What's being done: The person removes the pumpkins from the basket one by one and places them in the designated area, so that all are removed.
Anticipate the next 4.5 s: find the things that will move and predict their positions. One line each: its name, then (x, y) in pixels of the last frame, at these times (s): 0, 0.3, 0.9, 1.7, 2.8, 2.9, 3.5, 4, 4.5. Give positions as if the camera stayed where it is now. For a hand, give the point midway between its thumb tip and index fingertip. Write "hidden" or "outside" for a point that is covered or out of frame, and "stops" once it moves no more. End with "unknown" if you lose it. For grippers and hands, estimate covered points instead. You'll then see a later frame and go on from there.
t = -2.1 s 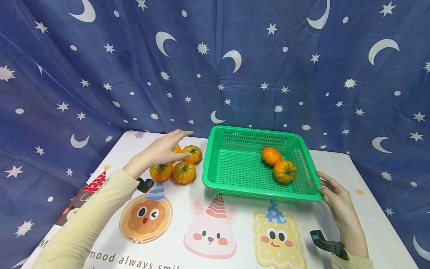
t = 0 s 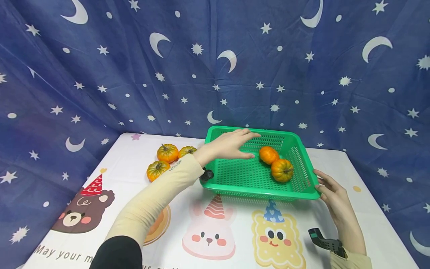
left hand: (257, 147) (267, 150) (279, 155) (286, 159) (289, 167) (288, 168) stops

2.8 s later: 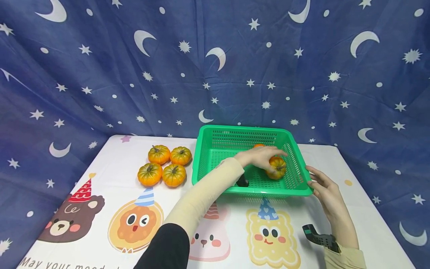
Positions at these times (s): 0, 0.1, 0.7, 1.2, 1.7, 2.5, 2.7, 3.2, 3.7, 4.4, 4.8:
small orange pumpkin with green top: (275, 168) (275, 168) (276, 169) (276, 169) (277, 168) (279, 162) (279, 157) (277, 151) (274, 147) (267, 144) (262, 148)
left hand: (281, 164) (281, 165) (279, 169) (279, 170) (279, 167) (281, 161) (280, 157) (278, 150) (275, 146) (268, 143) (263, 148)

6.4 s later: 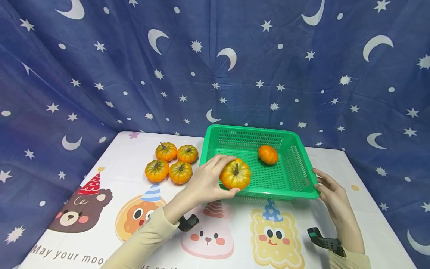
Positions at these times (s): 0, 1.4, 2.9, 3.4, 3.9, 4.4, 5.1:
small orange pumpkin with green top: (235, 174) (201, 194) (176, 197) stops
left hand: (237, 174) (202, 193) (177, 195) (174, 194) (174, 193) (173, 192) (171, 189)

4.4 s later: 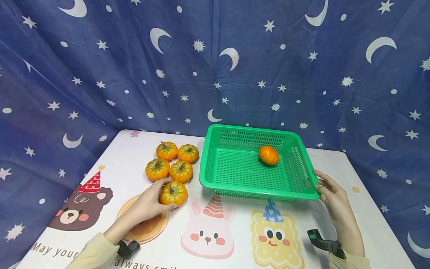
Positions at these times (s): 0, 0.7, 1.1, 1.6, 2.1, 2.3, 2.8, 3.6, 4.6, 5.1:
left hand: (174, 192) (172, 189) (175, 184) (180, 176) (191, 166) (195, 163) (210, 159) (231, 149) (252, 139) (260, 139)

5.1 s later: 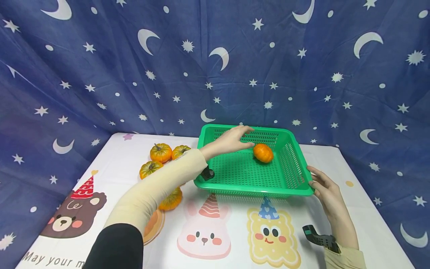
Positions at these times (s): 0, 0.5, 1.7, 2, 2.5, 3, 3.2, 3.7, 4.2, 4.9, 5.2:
left hand: (254, 137) (259, 140) (272, 151) (274, 156) (270, 160) (269, 161) (268, 159) (269, 156) (271, 155) (269, 155) (267, 157)

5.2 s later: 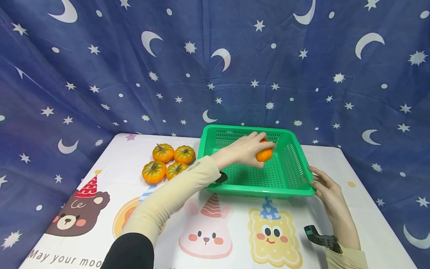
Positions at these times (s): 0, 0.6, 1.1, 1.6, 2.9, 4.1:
small orange pumpkin: (263, 152) (256, 157) (252, 161) (244, 165) (221, 174) (208, 177)
left hand: (268, 157) (261, 161) (258, 165) (252, 170) (231, 175) (217, 177)

